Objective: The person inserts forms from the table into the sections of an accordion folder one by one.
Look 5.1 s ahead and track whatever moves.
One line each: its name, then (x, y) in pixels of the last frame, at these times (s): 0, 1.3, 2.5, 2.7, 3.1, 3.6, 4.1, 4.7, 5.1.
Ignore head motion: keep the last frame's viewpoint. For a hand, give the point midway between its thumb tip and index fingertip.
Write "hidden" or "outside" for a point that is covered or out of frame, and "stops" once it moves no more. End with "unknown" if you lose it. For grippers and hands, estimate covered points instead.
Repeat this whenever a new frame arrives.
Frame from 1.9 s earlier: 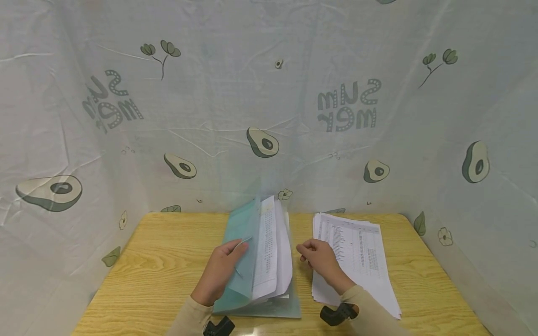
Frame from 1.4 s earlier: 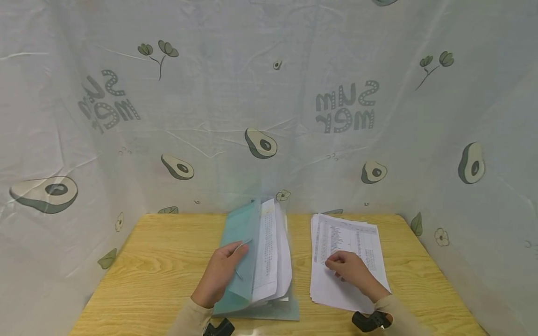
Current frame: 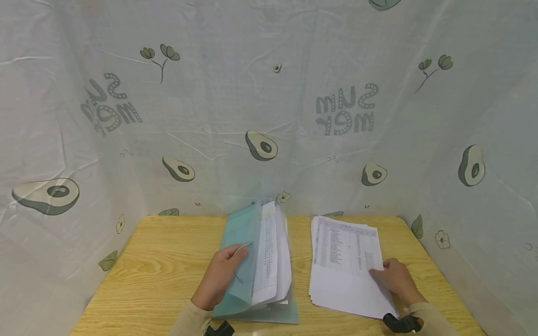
stack of printed forms: (349, 265) (337, 268) (331, 268) stops
white printed form: (349, 264) (338, 268) (333, 266) (335, 264) (341, 265) (348, 259) (352, 261) (355, 255) (353, 251)
right hand: (383, 269) (370, 266) (366, 265) (367, 262) (373, 258) (383, 253) (385, 254) (388, 251) (387, 249)

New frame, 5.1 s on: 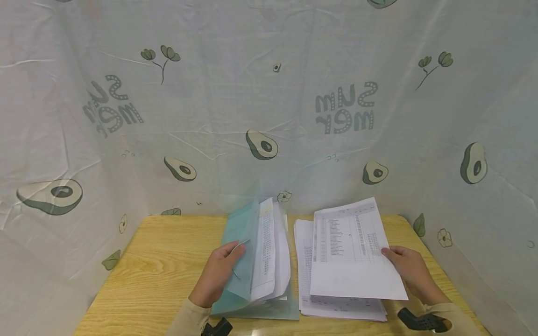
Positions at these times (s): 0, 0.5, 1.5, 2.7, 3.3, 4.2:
white printed form: (354, 249) (346, 249) (332, 256) (317, 260) (307, 256) (289, 256)
right hand: (388, 248) (383, 247) (366, 255) (350, 257) (338, 251) (318, 249)

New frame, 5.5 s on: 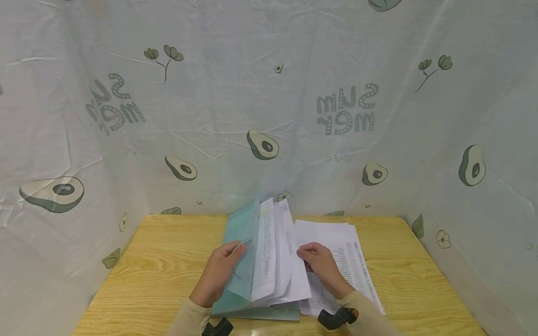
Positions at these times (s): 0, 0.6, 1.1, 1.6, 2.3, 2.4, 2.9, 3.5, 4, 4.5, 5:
right hand: (303, 251) (296, 252) (291, 258) (291, 258) (356, 259) (363, 261) (366, 263) (365, 264) (366, 263) (371, 263) (371, 255)

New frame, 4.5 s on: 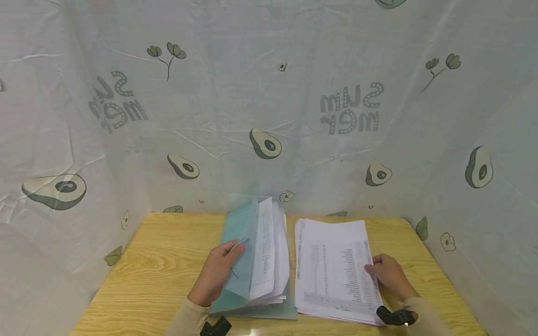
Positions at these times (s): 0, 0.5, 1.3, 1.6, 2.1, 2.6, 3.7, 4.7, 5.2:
white form with long table: (337, 268) (340, 263) (344, 248) (346, 245) (343, 246) (336, 248) (320, 252) (306, 253) (294, 255)
right hand: (374, 265) (373, 256) (380, 240) (382, 239) (378, 241) (372, 242) (354, 245) (336, 244) (321, 245)

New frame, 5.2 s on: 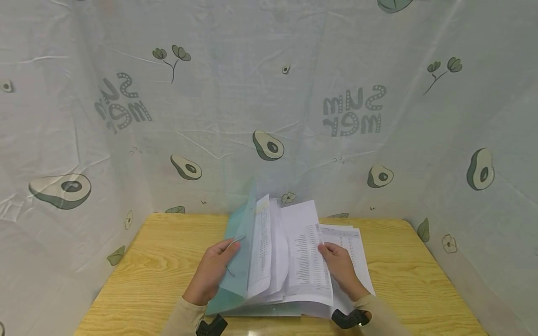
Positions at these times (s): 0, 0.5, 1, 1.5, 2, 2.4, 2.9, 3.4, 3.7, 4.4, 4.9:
white form with long table: (296, 256) (289, 257) (286, 262) (287, 265) (281, 263) (278, 264) hidden hidden hidden hidden hidden
right hand: (322, 246) (309, 246) (307, 250) (312, 262) (298, 261) (294, 260) (302, 260) (353, 262) (368, 266) stops

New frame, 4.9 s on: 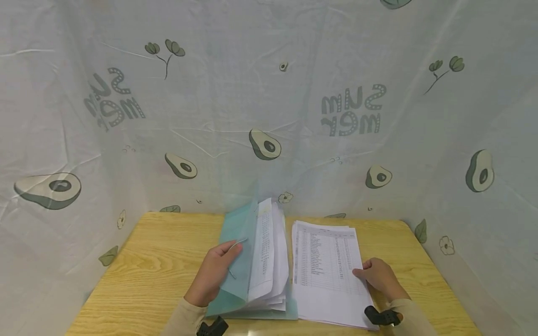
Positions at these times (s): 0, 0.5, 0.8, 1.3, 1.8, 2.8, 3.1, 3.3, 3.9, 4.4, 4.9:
white printed form: (330, 273) (333, 274) (335, 273) (339, 268) (335, 272) (348, 257) (348, 252) (349, 252) (347, 258) (345, 261) (340, 262)
right hand: (364, 272) (367, 271) (369, 271) (374, 261) (364, 264) (381, 246) (384, 246) (385, 246) (385, 252) (383, 254) (377, 256)

